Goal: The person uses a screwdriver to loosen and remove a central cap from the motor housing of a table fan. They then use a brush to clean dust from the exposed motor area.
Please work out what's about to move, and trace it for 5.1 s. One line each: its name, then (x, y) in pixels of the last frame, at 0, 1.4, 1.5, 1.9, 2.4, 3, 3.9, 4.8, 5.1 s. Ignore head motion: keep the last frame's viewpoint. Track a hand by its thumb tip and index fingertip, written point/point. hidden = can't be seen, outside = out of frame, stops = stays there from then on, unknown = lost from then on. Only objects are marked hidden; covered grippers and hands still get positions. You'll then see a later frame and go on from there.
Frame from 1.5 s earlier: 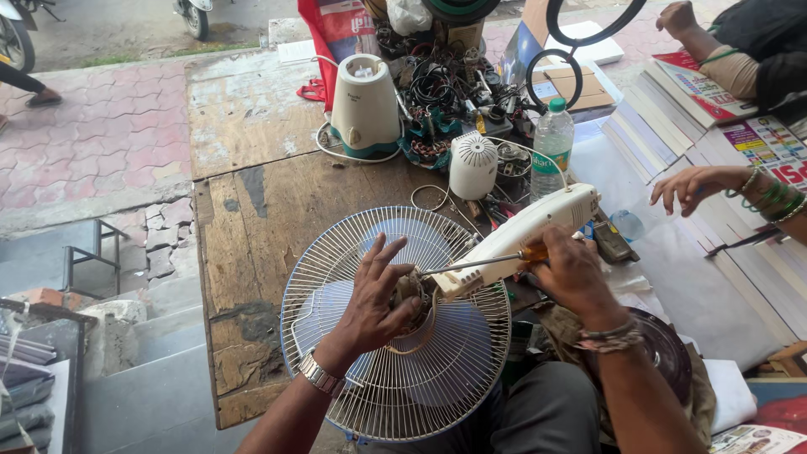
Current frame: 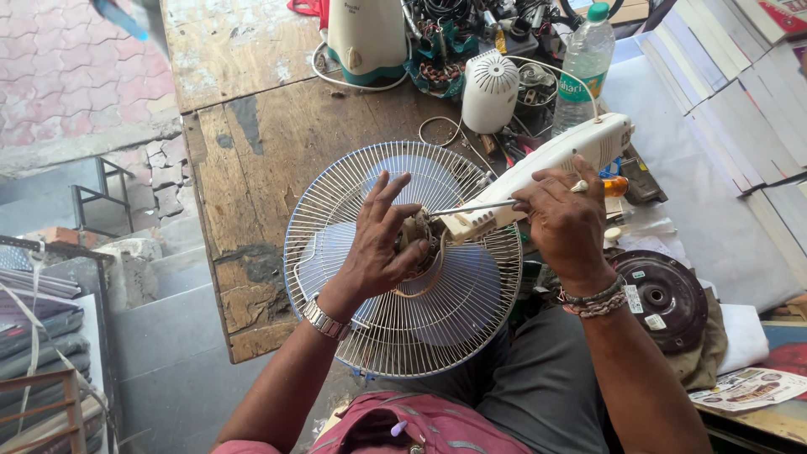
orange-handled screwdriver: (555, 195) (543, 208) (544, 202) (542, 222) (545, 208) (554, 198) (538, 237) (532, 245) (533, 230)
right hand: (521, 201)/(517, 197) (478, 215)/(463, 201) (474, 211)/(462, 200) (462, 222)/(448, 207) (450, 215)/(445, 209) (443, 219)/(436, 208) (445, 222)/(437, 204) (441, 223)/(435, 205) (444, 223)/(438, 212)

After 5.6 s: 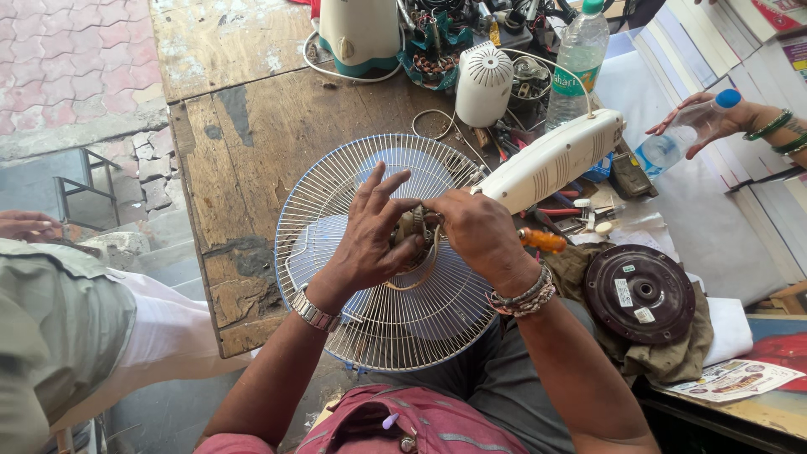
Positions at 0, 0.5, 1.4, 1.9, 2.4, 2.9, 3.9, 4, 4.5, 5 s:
orange-handled screwdriver: (522, 235) (524, 229) hidden hidden hidden (594, 371) (603, 373) (609, 370) (582, 366) (582, 359)
left hand: (422, 241)/(421, 206) (422, 241)/(421, 206) (447, 289)/(446, 274) (443, 319)/(432, 307) (428, 341)/(420, 329) (260, 227)/(253, 227) (418, 244)/(405, 211) (430, 234)/(410, 204) (435, 219)/(424, 219) (413, 181)/(395, 167)
right hand: (436, 216)/(427, 201) (441, 214)/(428, 199) (459, 283)/(461, 265) (442, 317)/(451, 304) (455, 360)/(473, 336) (673, 351)/(646, 332) (615, 341)/(596, 347) (605, 338)/(590, 341) (567, 336)/(559, 339) (566, 333)/(559, 336)

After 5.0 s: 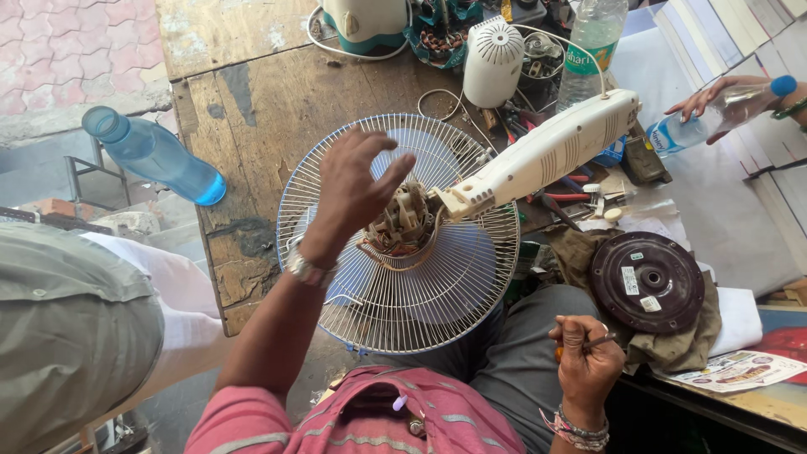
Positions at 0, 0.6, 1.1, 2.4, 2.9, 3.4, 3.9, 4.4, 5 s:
orange-handled screwdriver: (583, 346) (543, 315) (540, 309) (484, 343) (455, 330) (453, 325) (457, 315) (455, 307) (436, 311)
small beige motor gear cap: (407, 206) (407, 201) (383, 184) (359, 235) (353, 225) (354, 224) (358, 221) (362, 211) (367, 211)
left hand: (413, 162)/(395, 148) (425, 223)/(403, 181) (405, 195)/(385, 181) (364, 259)/(346, 232) (366, 233)/(352, 230) (371, 236)/(353, 222) (379, 239)/(351, 222) (373, 232)/(362, 191) (381, 230)/(370, 199)
right hand: (567, 320)/(560, 322) (531, 319)/(541, 311) (528, 315)/(539, 308) (478, 387)/(491, 332) (465, 369)/(472, 336) (463, 361)/(469, 331) (465, 342)/(467, 311) (476, 333)/(469, 306) (457, 330)/(443, 312)

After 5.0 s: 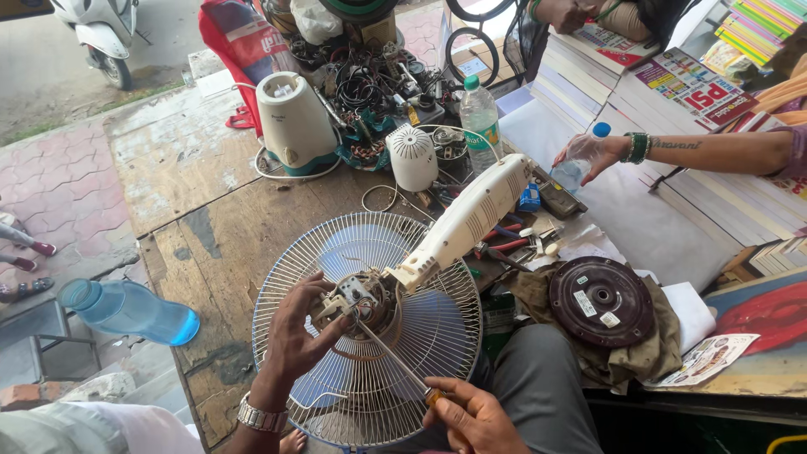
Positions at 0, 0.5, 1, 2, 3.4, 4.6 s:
orange-handled screwdriver: (422, 387) (418, 374) (426, 374) (454, 353) (454, 342) (461, 349)
right hand: (446, 400)/(430, 386) (431, 402)/(429, 376) (437, 398)/(441, 372) (512, 356)/(502, 343) (520, 355)/(515, 326) (517, 356)/(506, 338)

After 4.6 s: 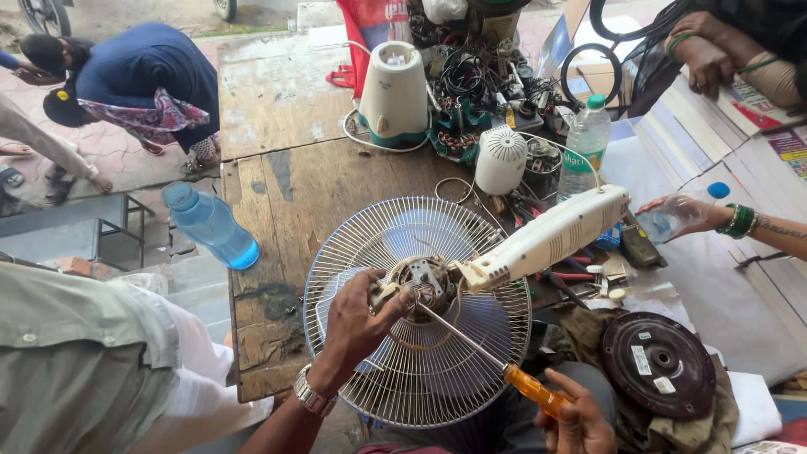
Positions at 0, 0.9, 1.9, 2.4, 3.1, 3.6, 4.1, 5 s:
orange-handled screwdriver: (499, 364) (503, 363) (570, 376) (472, 319) (487, 294) stops
small beige motor gear cap: (383, 293) (383, 295) (381, 295) (381, 292) (356, 278) (326, 200) (343, 203) (343, 203)
left hand: (405, 298)/(383, 281) (404, 300)/(381, 281) (399, 297)/(382, 276) (394, 295)/(382, 276) (345, 260)/(356, 268) (356, 196)/(323, 189) (340, 182)/(325, 194) (339, 248)/(324, 242)
right hand: (557, 391)/(548, 369) (550, 417)/(565, 390) (611, 423)/(615, 414) (483, 380)/(485, 354) (495, 372)/(516, 345) (553, 380)/(574, 362) (549, 380)/(566, 363) (511, 370)/(512, 354)

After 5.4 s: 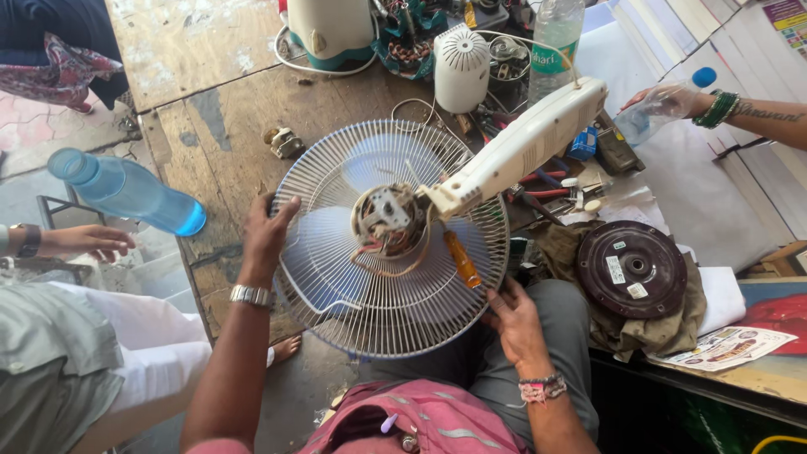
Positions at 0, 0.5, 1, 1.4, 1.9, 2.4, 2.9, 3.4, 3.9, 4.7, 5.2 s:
white table fan with blue blades: (391, 223) (402, 209) stops
dark-handled dusting brush: (541, 209) (541, 209) (541, 209) (541, 209) (551, 205) (561, 203) (484, 189) (445, 168) (452, 177) (451, 158) (451, 187)
left hand: (303, 190)/(282, 184) (328, 195)/(306, 176) (349, 219)/(330, 199) (352, 221)/(333, 204) stops
right hand: (487, 285)/(491, 264) (502, 282)/(521, 257) (526, 242)/(533, 230) (532, 220)/(544, 199) (552, 203)/(560, 193) (544, 184)/(557, 180) (463, 183)/(466, 172) (444, 173)/(439, 161) (447, 183)/(447, 171) (430, 158)/(431, 151) (436, 185)/(442, 186)

